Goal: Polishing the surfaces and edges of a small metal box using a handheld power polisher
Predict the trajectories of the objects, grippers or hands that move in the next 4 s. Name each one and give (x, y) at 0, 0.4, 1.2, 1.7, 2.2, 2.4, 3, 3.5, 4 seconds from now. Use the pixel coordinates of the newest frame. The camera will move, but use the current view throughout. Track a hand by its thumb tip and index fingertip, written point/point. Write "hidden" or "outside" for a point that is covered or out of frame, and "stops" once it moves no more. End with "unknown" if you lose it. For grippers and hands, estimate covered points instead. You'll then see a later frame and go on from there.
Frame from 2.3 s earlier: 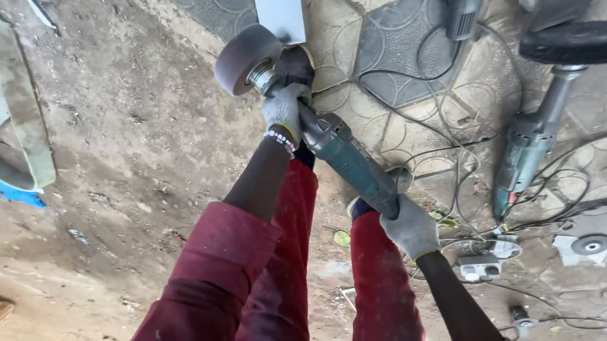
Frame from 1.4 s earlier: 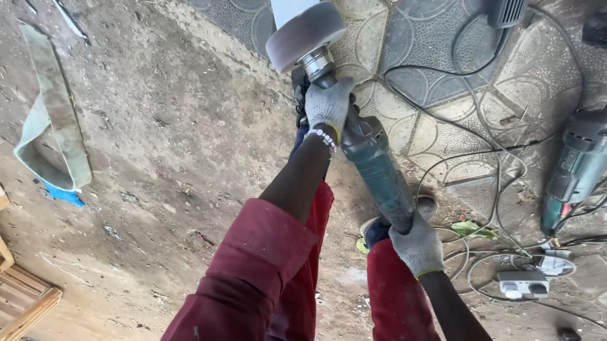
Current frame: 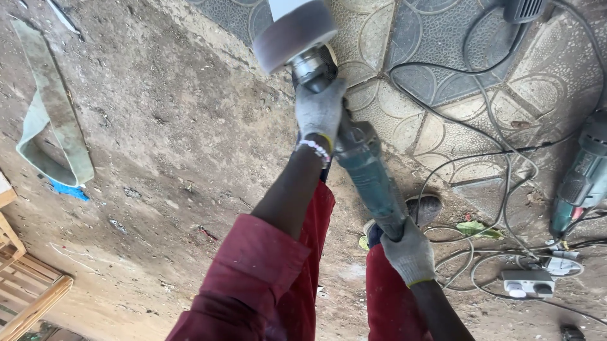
teal power polisher with grey wheel: (353, 138) (361, 139) (334, 139) (364, 140) (332, 136) (363, 138) (328, 138) (416, 144) (301, 175)
left hand: (343, 83)/(335, 84) (361, 78)/(350, 78) (323, 84)/(309, 87) (359, 80)/(346, 81) (328, 79)/(315, 81) (355, 80)/(343, 83) (314, 81)/(303, 84) (422, 78)/(411, 78) (277, 131)/(272, 142)
right hand: (386, 237)/(394, 233) (383, 237)/(390, 234) (376, 221)/(385, 215) (388, 231)/(396, 223) (372, 226)/(381, 218) (387, 231)/(396, 223) (373, 225)/(381, 219) (416, 245)/(426, 246) (407, 186)/(447, 148)

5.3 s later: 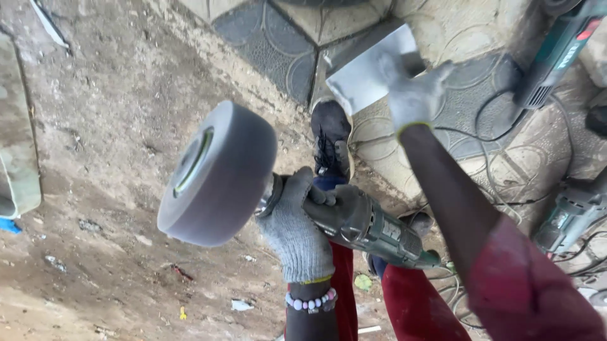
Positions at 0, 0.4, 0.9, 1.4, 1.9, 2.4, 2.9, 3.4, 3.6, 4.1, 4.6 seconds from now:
teal power polisher with grey wheel: (337, 214) (345, 208) (343, 204) (346, 205) (367, 227) (353, 195) (352, 176) (376, 178) (355, 176) (382, 175) (345, 172)
small metal box: (372, 66) (366, 60) (353, 52) (348, 68) stops
left hand: (310, 175)/(309, 198) (316, 171)/(311, 192) (314, 171)/(313, 192) (309, 168)/(315, 185) (321, 184)/(317, 184) (332, 152)/(329, 154) (345, 131)/(335, 128) (380, 130)/(367, 123) (362, 132)/(344, 131) (391, 128)/(376, 125) (345, 128)/(332, 130)
right hand: (379, 56)/(455, 65) (354, 60)/(426, 15) (334, 61)/(415, 15) (363, 104)/(413, 52) (467, 299)/(468, 263) (419, 275)/(424, 264) (392, 252)/(399, 247) (397, 256)/(402, 249) (386, 251)/(393, 247) (397, 257)/(403, 249) (382, 250)/(388, 244)

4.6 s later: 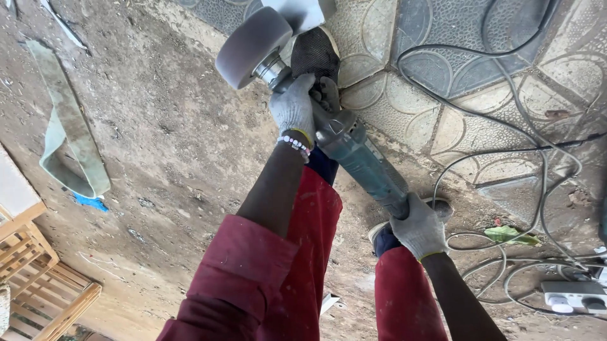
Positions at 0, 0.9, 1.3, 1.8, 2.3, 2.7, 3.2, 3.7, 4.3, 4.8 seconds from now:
teal power polisher with grey wheel: (334, 131) (356, 141) (354, 133) (332, 129) (339, 128) (344, 175) (325, 185) (277, 160) (302, 159) (314, 170)
small metal box: (302, 12) (302, 12) (302, 12) (302, 12) (302, 12) (302, 12) (302, 12) outside stops
left hand: (313, 78)/(304, 83) (340, 84)/(326, 75) (333, 72)/(326, 81) (305, 77)/(295, 84) (308, 75)/(296, 78) (307, 132)/(293, 128) (289, 138)/(280, 159) (253, 128)/(240, 148) (275, 129)/(268, 144) (287, 137)/(289, 151)
right hand: (392, 218)/(402, 212) (410, 233)/(417, 227) (408, 222)/(419, 216) (398, 212)/(408, 208) (408, 211)/(418, 204) (428, 260)/(429, 226) (386, 25)/(397, 28) outside (331, 6)/outside (313, 34)/(322, 38)

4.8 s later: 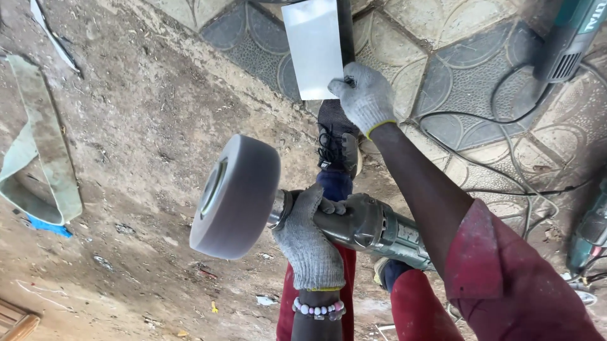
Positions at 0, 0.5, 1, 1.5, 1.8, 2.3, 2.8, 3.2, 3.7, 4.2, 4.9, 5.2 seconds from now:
teal power polisher with grey wheel: (349, 222) (345, 219) (344, 215) (348, 212) (331, 210) (327, 201) (329, 196) (330, 196) (325, 182) (339, 176) (407, 264) (399, 238)
small metal box: (317, 49) (344, 52) (355, 47) (340, 47) (341, 46) (395, 54) (416, 105) (361, 83) (320, 31) stops
left hand: (321, 188)/(326, 203) (314, 187)/(321, 202) (315, 183)/(319, 201) (315, 181)/(317, 201) (307, 184)/(307, 198) (300, 178)/(298, 194) (300, 167)/(305, 190) (303, 166)/(315, 185) (299, 154)/(307, 174) (303, 137)/(290, 143) (345, 231)/(340, 244) (343, 198)/(333, 213)
right hand: (332, 86)/(341, 90) (361, 83)/(365, 81) (375, 75)/(374, 71) (357, 69)/(359, 65) (344, 78)/(349, 86) (401, 104)/(404, 106) (447, 118)/(438, 111) (367, 85)/(365, 95) (328, 38)/outside (417, 149)/(423, 123) outside/(564, 281) (556, 318)/(540, 268)

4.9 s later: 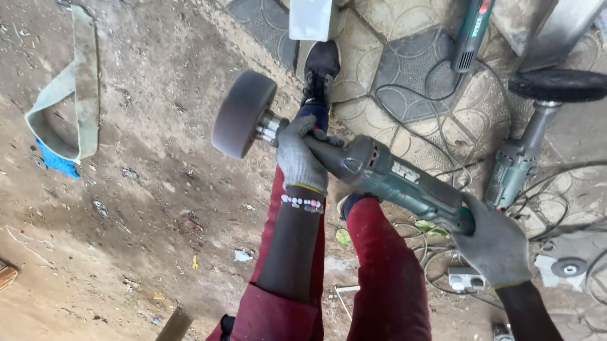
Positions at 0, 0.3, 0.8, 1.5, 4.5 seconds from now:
teal power polisher with grey wheel: (353, 162) (352, 154) (351, 126) (346, 123) (382, 54)
left hand: (315, 121)/(311, 128) (318, 116)/(311, 123) (324, 88)/(324, 89) (336, 75)/(332, 78) (334, 12)/(331, 20)
right hand: (459, 229)/(455, 197) (447, 220)/(445, 194) (398, 202)/(407, 198) (375, 200)/(384, 199) (491, 139)/(478, 118)

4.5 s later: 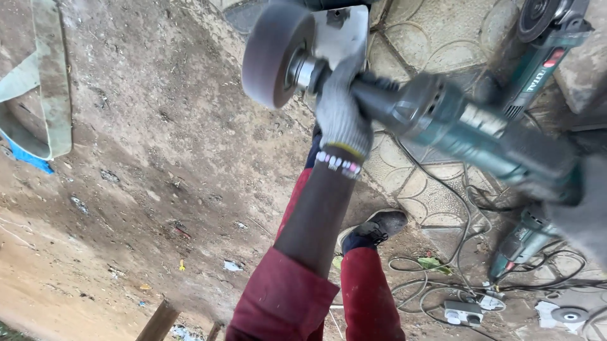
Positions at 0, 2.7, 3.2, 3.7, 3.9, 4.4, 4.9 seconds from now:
teal power polisher with grey wheel: (413, 109) (485, 121) (520, 82) (452, 155) (406, 150) (436, 167) (413, 223)
left hand: (360, 56)/(354, 61) (439, 85)/(437, 86) (475, 25)/(466, 30) (417, 112)/(405, 108) (378, 105)/(368, 104) (425, 111)/(399, 100) (409, 175)/(394, 161)

